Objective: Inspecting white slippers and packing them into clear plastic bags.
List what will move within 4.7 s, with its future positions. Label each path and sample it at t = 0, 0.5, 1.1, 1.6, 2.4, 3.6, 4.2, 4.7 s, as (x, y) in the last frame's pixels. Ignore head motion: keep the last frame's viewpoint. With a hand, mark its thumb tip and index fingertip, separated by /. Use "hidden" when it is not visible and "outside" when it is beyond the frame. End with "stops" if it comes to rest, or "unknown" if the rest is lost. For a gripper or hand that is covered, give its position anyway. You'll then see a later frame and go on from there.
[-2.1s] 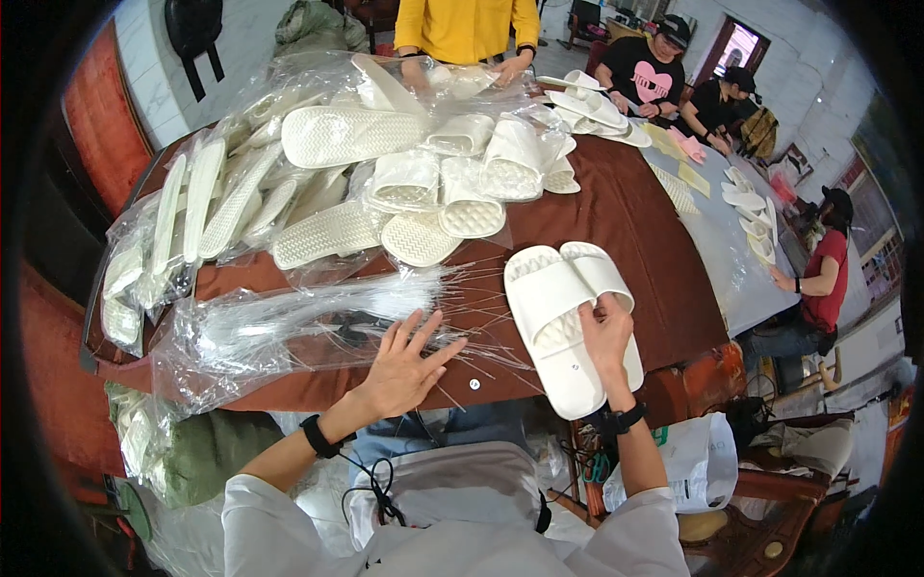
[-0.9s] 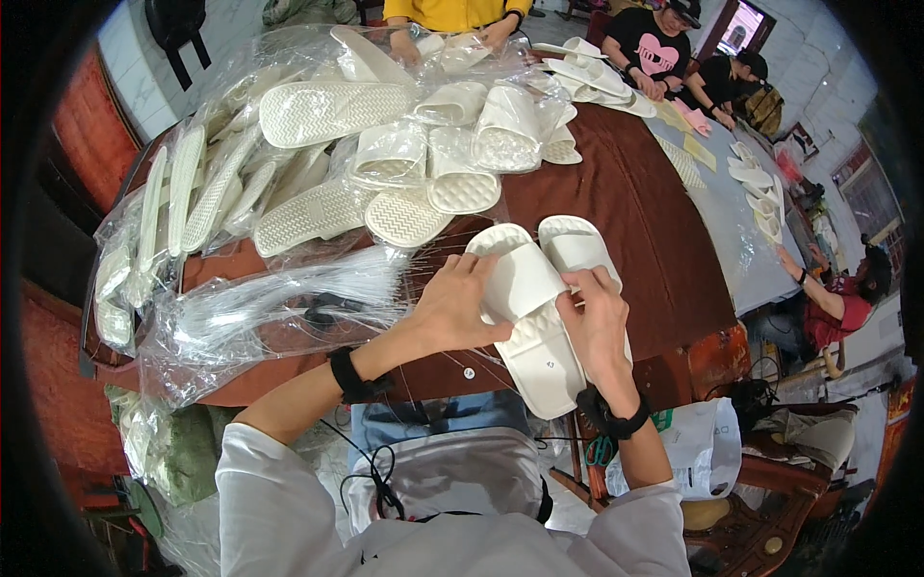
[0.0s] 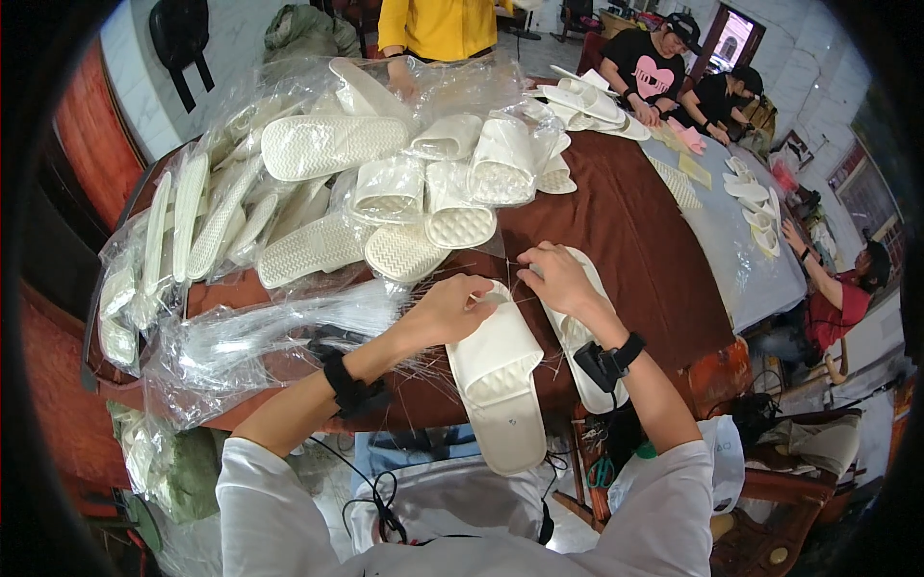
left hand: (495, 310)/(488, 288) (500, 299)/(497, 296) (482, 305)/(484, 306) (477, 303)/(480, 307) (474, 303)/(474, 301) (533, 380)/(552, 371) stops
right hand: (524, 271)/(524, 260) (516, 289)/(519, 286) (501, 304)/(505, 304) (498, 307)/(501, 305) (541, 370)/(553, 366) (545, 388)/(553, 385) (557, 394)/(564, 391) (561, 393)/(569, 388)

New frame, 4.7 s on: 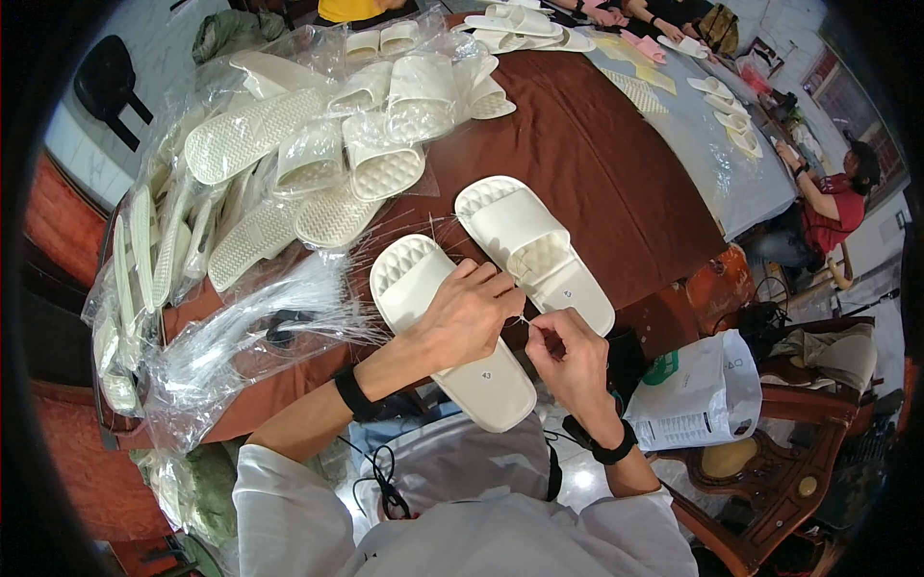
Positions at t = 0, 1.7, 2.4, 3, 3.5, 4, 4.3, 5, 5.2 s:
white slipper: (452, 332) (506, 307) (643, 195) (634, 196) stops
white slipper: (534, 255) (526, 220) (678, 179) (681, 198) stops
bundle of clear plastic ties: (253, 304) (253, 304) (253, 304) (253, 304) (247, 322) (245, 322) (244, 318) (239, 330) (239, 330)
left hand: (498, 315)/(509, 310) (367, 334)/(373, 301) (373, 326)/(377, 294) (372, 326)/(351, 281) (336, 335)/(324, 295) (309, 317)/(309, 311) (298, 333)/(296, 321) (305, 336)/(302, 292) (349, 212)/(347, 168)
right hand: (533, 332)/(540, 324) (550, 276)/(554, 263) (666, 169)/(672, 176) (611, 242)/(609, 222) (386, 361)/(372, 339) (353, 357)/(348, 311) (326, 345)/(333, 302) (413, 317)/(409, 305) (423, 314)/(416, 304)

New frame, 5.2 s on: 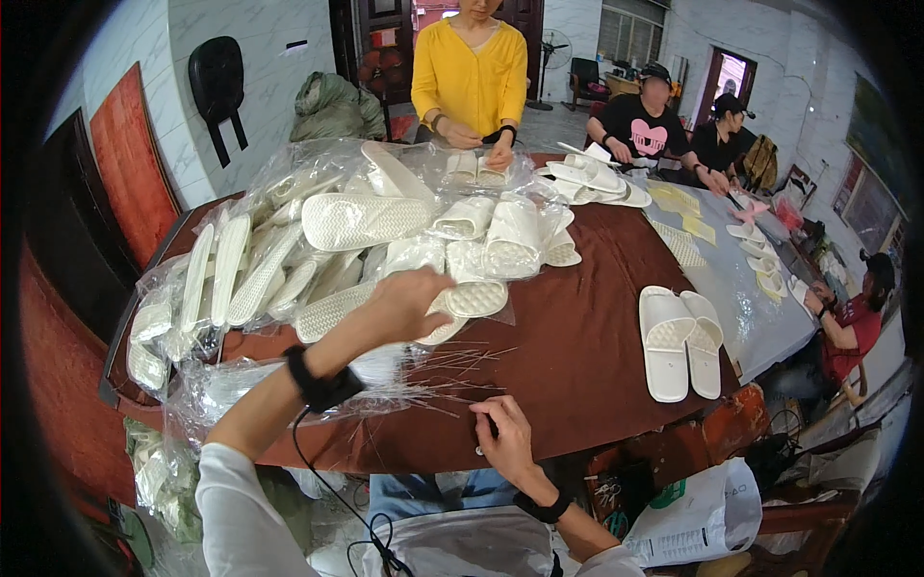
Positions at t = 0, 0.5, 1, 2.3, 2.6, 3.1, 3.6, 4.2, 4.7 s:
clear plastic bag: (478, 237) (486, 236) (423, 249) (308, 262) (373, 412) (449, 436) (459, 443) (490, 428) (477, 409)
left hand: (445, 321)/(450, 285) (486, 246)/(490, 243) (338, 245)/(348, 237) (186, 151)/(209, 121) (236, 295)/(252, 255) (388, 385)/(406, 379) (461, 407)/(475, 393) (433, 375)/(424, 379) (397, 343)/(395, 349)
right hand: (480, 416)/(477, 406) (477, 423)/(472, 413) (476, 421)/(472, 412) (481, 419)/(476, 412) (535, 408)/(529, 405) (584, 436)/(573, 435) (514, 377)/(505, 372) (570, 341)/(564, 346) (588, 453)/(579, 454)

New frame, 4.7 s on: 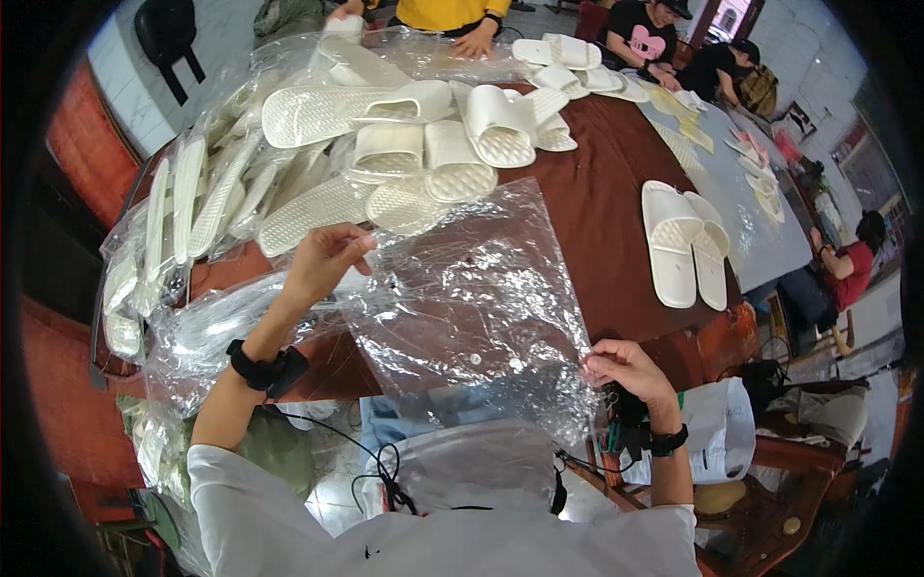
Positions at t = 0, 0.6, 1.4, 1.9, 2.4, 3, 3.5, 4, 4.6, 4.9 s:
white slipper: (670, 242) (670, 242) (670, 242) (670, 242) (679, 222) stops
clear plastic bag: (469, 310) (515, 301) (567, 292) (581, 299) (597, 274) (604, 265) stops
white slipper: (406, 104) (406, 104) (406, 104) (406, 104) (406, 104) (406, 104) (406, 104) (408, 102) (402, 222) (375, 429)
white slipper: (498, 127) (498, 127) (498, 127) (498, 127) (498, 127) (498, 127) (498, 127) (495, 119) (459, 59) (464, 311)
left hand: (372, 240)/(371, 249) (418, 238)/(412, 243) (544, 344)/(557, 294) (567, 341)/(586, 289) (583, 304)/(590, 254) (588, 289)/(588, 254) (459, 136)/(445, 145) (444, 57)/(472, 83) outside/(339, 35) (378, 148)/(331, 248)
right hand: (592, 360)/(582, 361) (631, 349)/(628, 354) (662, 316)/(666, 322) (665, 286)/(672, 268) (685, 267)/(686, 251) (637, 296)/(646, 270) (598, 314)/(598, 295) (568, 326)/(567, 306) (562, 316)/(566, 288) (530, 337)/(553, 285)

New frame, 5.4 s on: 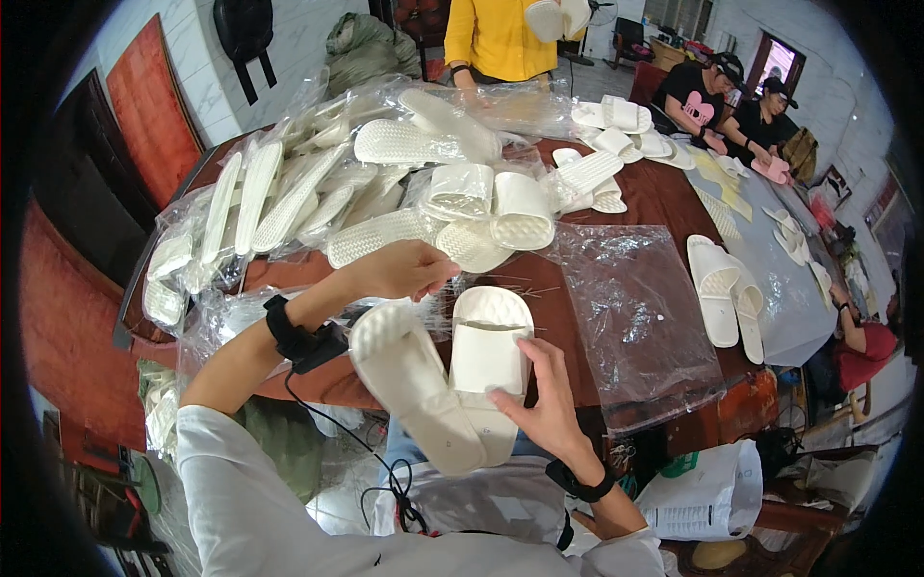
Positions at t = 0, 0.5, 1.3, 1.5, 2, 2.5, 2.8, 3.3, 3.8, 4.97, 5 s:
white slipper: (416, 387) (448, 381) (455, 384) (454, 383) (454, 383) (454, 383) (455, 383) (455, 386) (455, 383) stops
white slipper: (488, 368) (526, 371) (525, 378) stops
left hand: (458, 269)/(425, 294) (501, 269)/(491, 281) (508, 321)/(504, 312) (506, 325)/(502, 314) (500, 327)/(501, 320) (500, 331)/(503, 321) (508, 325)/(503, 320) (480, 311)/(485, 289) (450, 388)/(452, 326) (490, 418)/(509, 406) (492, 418)/(510, 406)
right hand: (502, 386)/(523, 339) (556, 375)/(553, 332) (521, 323)/(524, 313) (521, 325)/(524, 317) (520, 330)/(528, 324) (517, 327)/(525, 322) (517, 325)/(523, 319) (536, 385)/(539, 376) (488, 407)/(503, 376) (518, 421)/(522, 413) (518, 421)/(522, 413)

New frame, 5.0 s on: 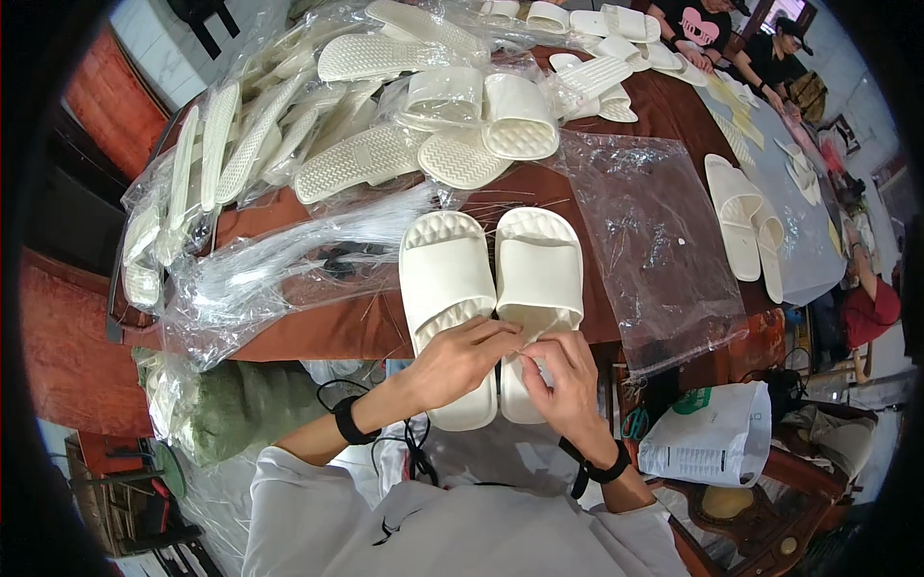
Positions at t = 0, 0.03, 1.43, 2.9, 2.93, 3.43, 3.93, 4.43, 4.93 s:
left hand: (495, 356)/(517, 342) (497, 356)/(518, 342) (500, 345)/(501, 341) (497, 346)/(502, 343) (497, 346)/(502, 343) (494, 348)/(503, 343) (497, 342)/(501, 341) stops

